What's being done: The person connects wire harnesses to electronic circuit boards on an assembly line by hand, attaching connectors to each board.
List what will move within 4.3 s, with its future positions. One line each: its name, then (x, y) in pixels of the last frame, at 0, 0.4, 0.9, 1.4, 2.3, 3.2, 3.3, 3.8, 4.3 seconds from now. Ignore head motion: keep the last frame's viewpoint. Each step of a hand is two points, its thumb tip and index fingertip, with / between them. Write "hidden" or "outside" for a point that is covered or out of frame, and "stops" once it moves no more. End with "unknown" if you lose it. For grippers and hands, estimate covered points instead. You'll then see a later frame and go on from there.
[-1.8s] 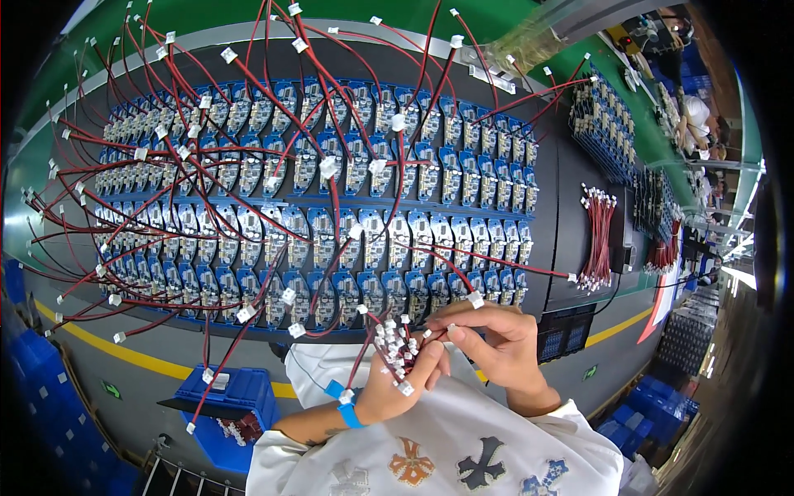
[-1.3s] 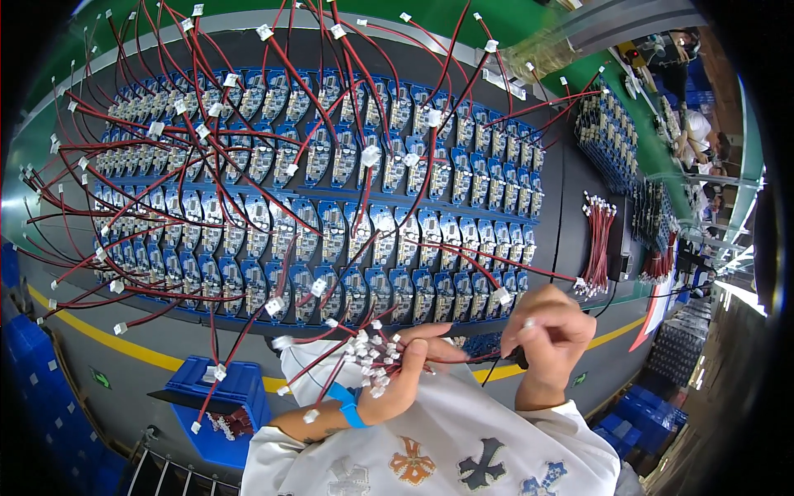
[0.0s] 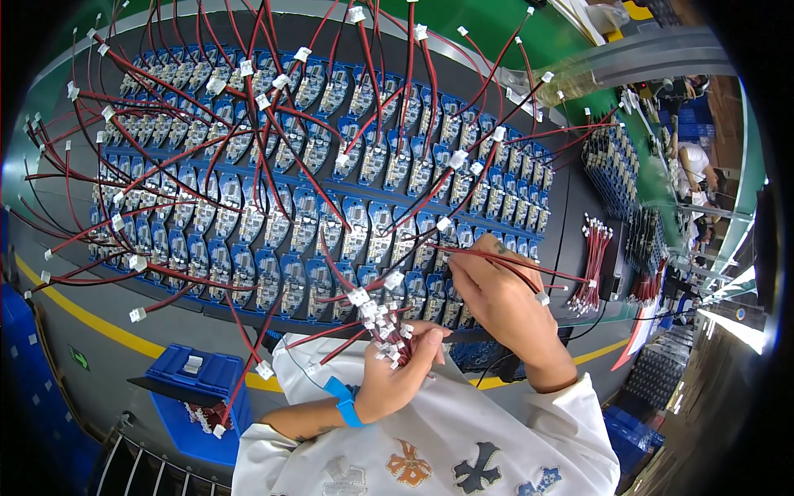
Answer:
bundle of red and black wire harnesses: (391, 337) (391, 343) (387, 345) (474, 386) (462, 298) (460, 312) (458, 309) (464, 301) (467, 297)
red and black wire harness: (527, 283) (527, 300) (518, 309) (499, 320) hidden hidden hidden hidden hidden
red and black wire harness: hidden hidden hidden hidden (503, 294) (564, 209) (564, 208) (566, 204) (567, 212)
left hand: (436, 337)/(444, 333) (435, 343)/(443, 345) (430, 347)/(434, 347) (464, 402)/(475, 378) (498, 304)/(502, 315) (482, 291)/(493, 304) (484, 293)/(495, 306) (491, 293)/(503, 306) (490, 295)/(505, 306)
right hand: (465, 278)/(464, 268) (458, 320)/(456, 310) (448, 330)/(458, 319) (647, 336)/(645, 325) (515, 302)/(513, 285) (506, 202)/(514, 203) (502, 202)/(510, 202) (504, 203)/(504, 195) (498, 202)/(506, 202)

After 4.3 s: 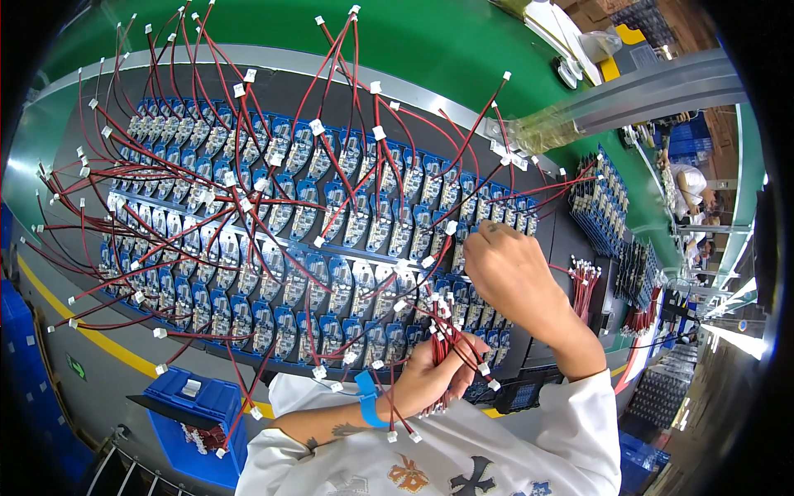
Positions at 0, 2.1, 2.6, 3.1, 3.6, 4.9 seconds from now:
bundle of red and black wire harnesses: (447, 345) (427, 349) (431, 349) (434, 347) (436, 345) (445, 344)
red and black wire harness: (546, 264) (505, 271) stops
red and black wire harness: hidden (532, 341) (566, 278) (558, 257) (553, 247) (519, 219)
left hand: (468, 343)/(483, 352) (451, 331)/(470, 330) (459, 333)/(476, 341) (461, 333)/(477, 341) (465, 332)/(478, 341) (483, 346)/(490, 365)
right hand: (478, 257)/(486, 257) (572, 309)/(567, 302) (499, 264)/(499, 261) (497, 264)/(501, 262) (491, 261)/(494, 260) (490, 332)/(489, 320)

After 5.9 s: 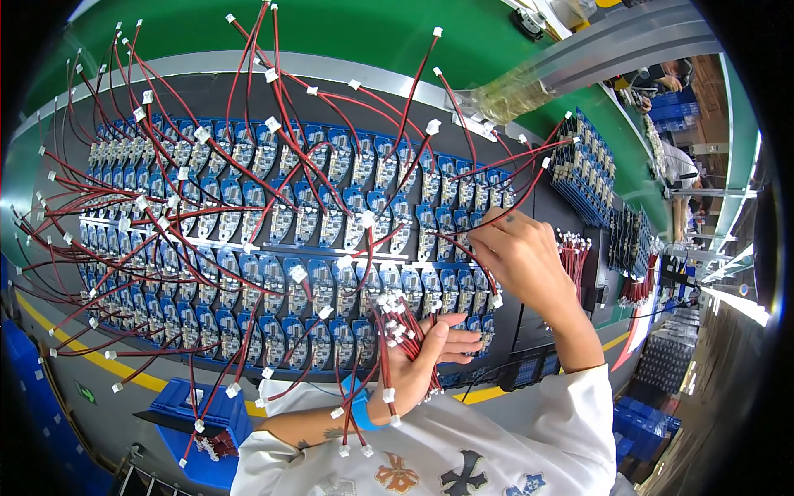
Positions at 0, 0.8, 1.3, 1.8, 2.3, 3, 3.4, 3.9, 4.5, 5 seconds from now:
red and black wire harness: (536, 243) (543, 233) (510, 225) stops
red and black wire harness: hidden hidden hidden (496, 314) (547, 253) (552, 237) (556, 237) (553, 229) (520, 204) (520, 204)
red and black wire harness: hidden hidden hidden hidden hidden hidden hidden hidden (513, 327) (556, 268)
left hand: (440, 324)/(460, 318) (444, 324)/(463, 320) (442, 325)/(465, 321) (438, 326)/(460, 311) (442, 330)/(466, 323) (444, 328)/(464, 326) (448, 327)/(468, 327) (445, 326)/(465, 324) (449, 342)/(472, 320) (444, 336)/(466, 334)
right hand: (484, 245)/(487, 242) (486, 242)/(488, 239) (486, 265)/(478, 249) (532, 286)/(530, 282) (502, 247)/(501, 243) (501, 246)/(503, 243) (501, 243)/(498, 238) (500, 245)/(494, 236) (551, 292)/(551, 286) (528, 243)/(534, 244)

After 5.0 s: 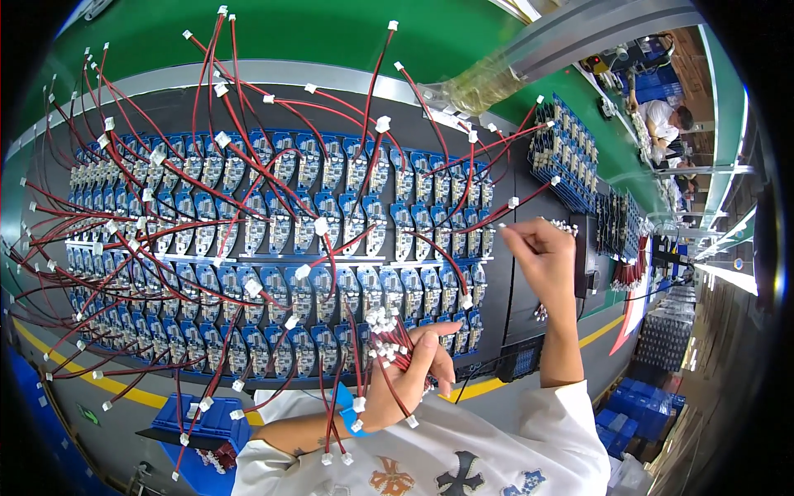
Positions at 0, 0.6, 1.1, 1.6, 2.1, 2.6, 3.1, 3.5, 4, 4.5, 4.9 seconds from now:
bundle of red and black wire harnesses: (395, 343) (394, 346) (394, 343) (400, 341) (417, 349) (429, 353) (428, 355) (392, 355) (394, 351) stops
red and black wire harness: (541, 258) (535, 228) (537, 223) (531, 219) (534, 213) (532, 211) (528, 199) stops
red and black wire harness: hidden hidden hidden hidden hidden hidden (445, 346) (514, 332) (549, 238) (545, 229) (545, 223)
left hand: (428, 336)/(451, 332) (429, 337)/(450, 334) (429, 337)/(451, 335) (434, 336)/(457, 337) (446, 351)/(472, 354) (457, 365)/(479, 365) (459, 372)/(463, 388) (424, 338)/(452, 335) (426, 343)/(452, 347) (429, 343)/(453, 346) (435, 347)/(458, 349)
right hand: (510, 234)/(516, 235) (494, 239)/(496, 234) (498, 240)/(501, 240) (492, 238)/(496, 237) (493, 238)/(493, 236) (501, 237)/(502, 234) (447, 356)/(449, 344) (563, 283)/(562, 267) (509, 244)/(509, 240) (512, 238)/(516, 239) (500, 235)/(504, 231)

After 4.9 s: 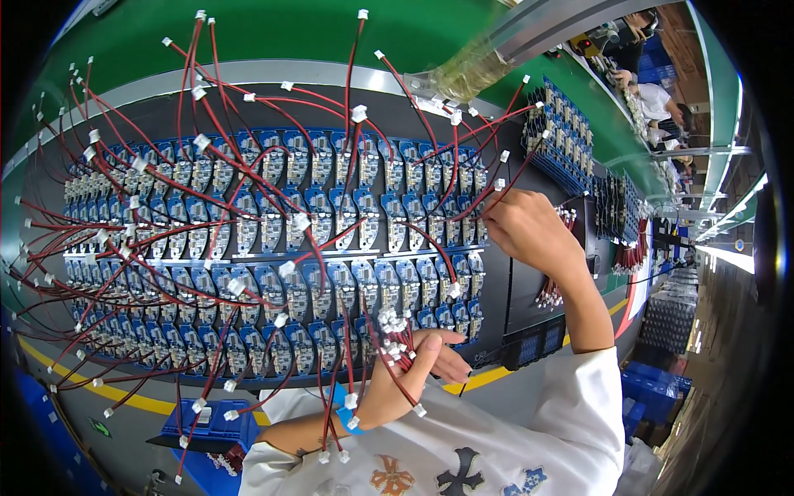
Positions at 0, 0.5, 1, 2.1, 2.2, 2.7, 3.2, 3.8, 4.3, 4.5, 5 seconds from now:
bundle of red and black wire harnesses: (399, 345) (413, 347) (373, 356) (381, 358) (383, 357) (384, 355) (403, 368) (382, 358) (383, 355) (384, 354) (401, 357)
red and black wire harness: (541, 208) (514, 195) stops
red and black wire harness: hidden (431, 334) (428, 353) (457, 298) (457, 298) (435, 281) (428, 268) stops
red and black wire harness: hidden hidden hidden hidden hidden hidden (406, 359) (482, 308) (485, 293) (485, 288) (457, 248)
left hand: (435, 339)/(458, 340) (444, 349)/(462, 352) (413, 349)/(431, 346) (413, 350)/(427, 351) (415, 350)/(428, 350) (419, 351)/(432, 351) (435, 369)/(442, 362) (408, 349)/(431, 351) (407, 347)/(431, 351) (409, 347)/(432, 351) (433, 362)/(442, 375)
right hand: (496, 222)/(500, 219) (440, 336)/(435, 329) (458, 358)/(444, 340) (416, 302)/(416, 295) (420, 307)/(421, 300) (411, 316)/(410, 306) (417, 358)/(416, 350) (437, 299)/(431, 288) (444, 304)/(442, 296) (435, 308)/(433, 298) (421, 358)/(414, 340)

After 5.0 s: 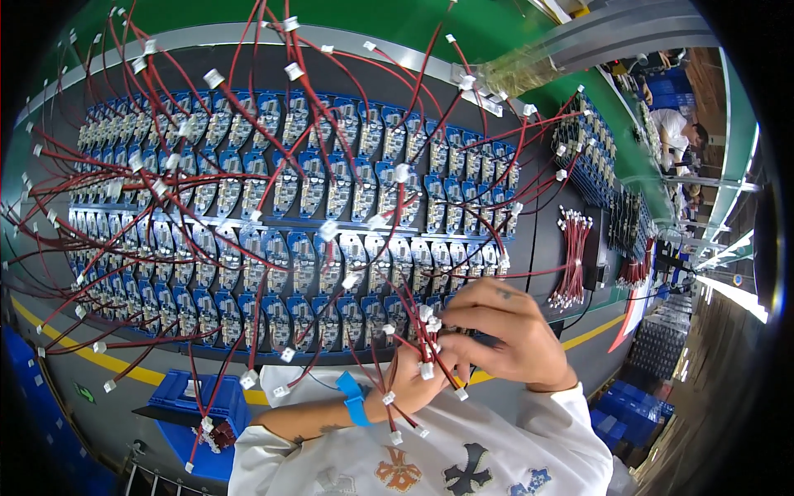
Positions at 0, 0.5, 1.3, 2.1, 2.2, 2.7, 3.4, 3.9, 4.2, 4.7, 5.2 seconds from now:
bundle of red and black wire harnesses: (426, 340) (407, 341) (403, 337) (411, 335) (420, 340) (409, 346) (404, 340) (405, 338) (408, 335) (431, 351) (400, 348)
red and black wire harness: (438, 339) (483, 345) (530, 280) (522, 266) hidden hidden hidden hidden hidden hidden hidden
red and black wire harness: hidden hidden hidden hidden hidden (498, 341) (525, 307) (525, 309) (503, 314) stops
red and black wire harness: hidden hidden hidden hidden hidden hidden hidden hidden hidden (479, 344) (563, 318)
left hand: (458, 346)/(464, 361) (453, 342)/(478, 341) (438, 327)/(460, 333) (443, 329)/(462, 337) (453, 338)/(469, 352) (459, 346)/(479, 334) (434, 328)/(453, 335) (435, 326)/(453, 335) (439, 328)/(458, 335) (467, 359)/(485, 363) (437, 335)/(461, 342)
right hand: (453, 340)/(450, 320) (520, 325)/(518, 316) (489, 288)/(487, 279) (484, 292)/(482, 278) (485, 296)/(480, 278) (533, 324)/(526, 324) (496, 283)/(496, 274) (496, 291)/(494, 276) (494, 292)/(493, 280) (500, 336)/(498, 323) (559, 285)/(560, 282)

